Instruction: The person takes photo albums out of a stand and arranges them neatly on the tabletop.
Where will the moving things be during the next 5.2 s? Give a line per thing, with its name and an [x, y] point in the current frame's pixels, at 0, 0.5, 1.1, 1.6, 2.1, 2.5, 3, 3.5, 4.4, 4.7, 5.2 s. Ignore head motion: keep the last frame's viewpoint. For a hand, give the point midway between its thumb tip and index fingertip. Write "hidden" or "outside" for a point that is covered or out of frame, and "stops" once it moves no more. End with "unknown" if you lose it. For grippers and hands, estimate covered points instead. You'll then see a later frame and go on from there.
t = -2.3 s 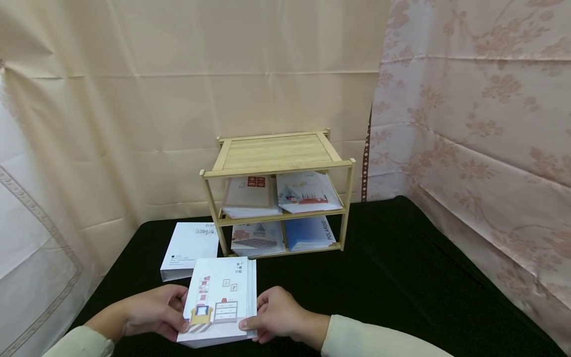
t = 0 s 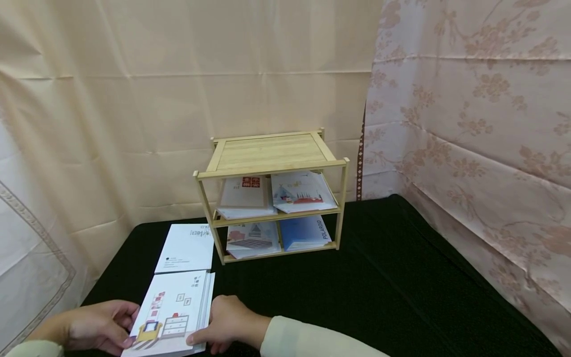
stack of photo albums with yellow armchair cover: [173, 314] [171, 314] [171, 315] [151, 308] stops
right hand: [196, 335] [191, 333] [198, 336] [210, 327] [224, 298] [239, 272] [261, 241] [273, 224] stops

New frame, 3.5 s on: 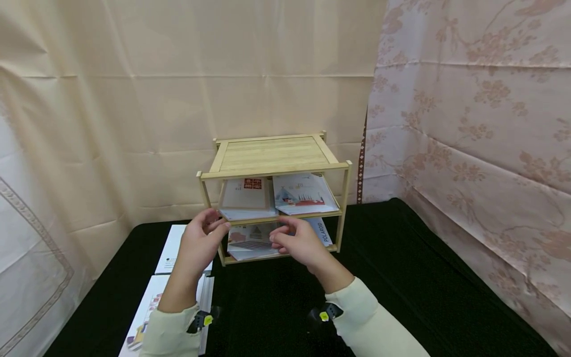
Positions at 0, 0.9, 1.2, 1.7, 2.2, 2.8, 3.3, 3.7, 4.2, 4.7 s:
stack of photo albums with red Chinese characters cover: [248, 197] [248, 197] [248, 197] [248, 198] [248, 202] [251, 211] [252, 219] [253, 221] [254, 228] [252, 239]
left hand: [224, 215] [234, 215] [233, 216] [233, 217] [227, 217] [224, 218] [226, 220] [228, 224] [230, 233] [229, 246]
right hand: [275, 226] [273, 225] [273, 225] [274, 223] [272, 228] [283, 222] [280, 225] [279, 227] [279, 236] [280, 247]

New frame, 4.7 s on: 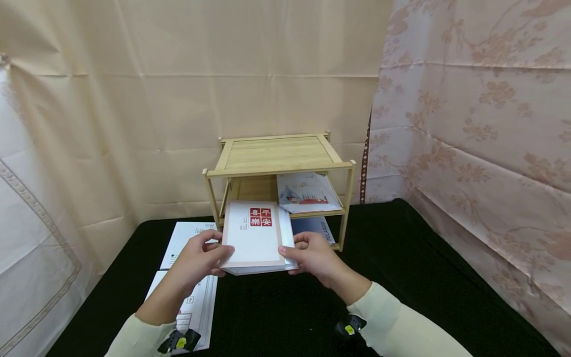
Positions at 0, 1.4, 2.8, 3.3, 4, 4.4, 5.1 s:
stack of photo albums with red Chinese characters cover: [256, 236] [252, 271] [244, 299] [241, 302] stops
left hand: [233, 243] [227, 280] [221, 310] [219, 313] [214, 316] stops
right hand: [284, 245] [281, 281] [275, 311] [273, 313] [269, 316] stops

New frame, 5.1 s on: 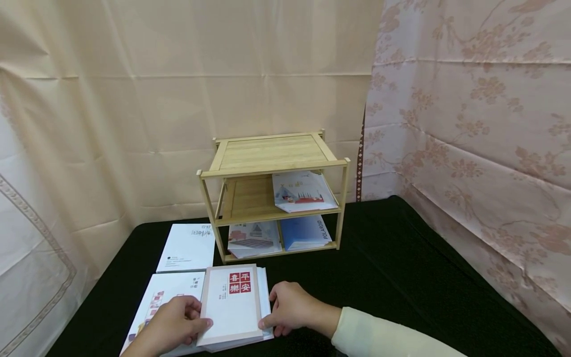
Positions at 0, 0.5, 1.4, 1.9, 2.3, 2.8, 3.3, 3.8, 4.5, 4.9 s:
left hand: [210, 318] [211, 315] [228, 278] [242, 262] [253, 250] [258, 235] [270, 219] [272, 207] [279, 203] [281, 204]
right hand: [266, 314] [267, 315] [277, 297] [286, 284] [291, 272] [299, 257] [310, 232] [321, 214] stops

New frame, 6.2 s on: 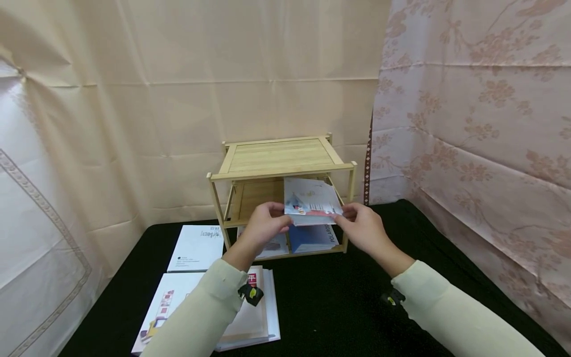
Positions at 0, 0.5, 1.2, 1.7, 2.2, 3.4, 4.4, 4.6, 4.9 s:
stack of photo albums with blue teepee cover: [313, 201] [314, 206] [315, 214] [316, 219] [316, 225] [318, 246] [317, 272] [315, 279] [313, 285]
left hand: [290, 213] [291, 215] [290, 221] [292, 224] [293, 232] [290, 258] [287, 284] [285, 290] [283, 296]
right hand: [338, 211] [341, 214] [342, 222] [343, 227] [344, 234] [348, 254] [345, 278] [344, 284] [342, 292]

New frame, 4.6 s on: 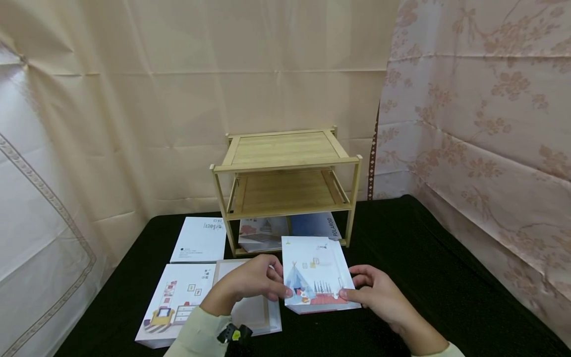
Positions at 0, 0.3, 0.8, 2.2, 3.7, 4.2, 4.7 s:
stack of photo albums with blue teepee cover: [318, 274] [316, 280] [315, 286] [312, 289] stops
left hand: [287, 284] [285, 290] [285, 296] [282, 303] [277, 291] [269, 255] [260, 233]
right hand: [346, 279] [344, 287] [344, 293] [341, 300] [336, 294] [323, 262] [309, 242]

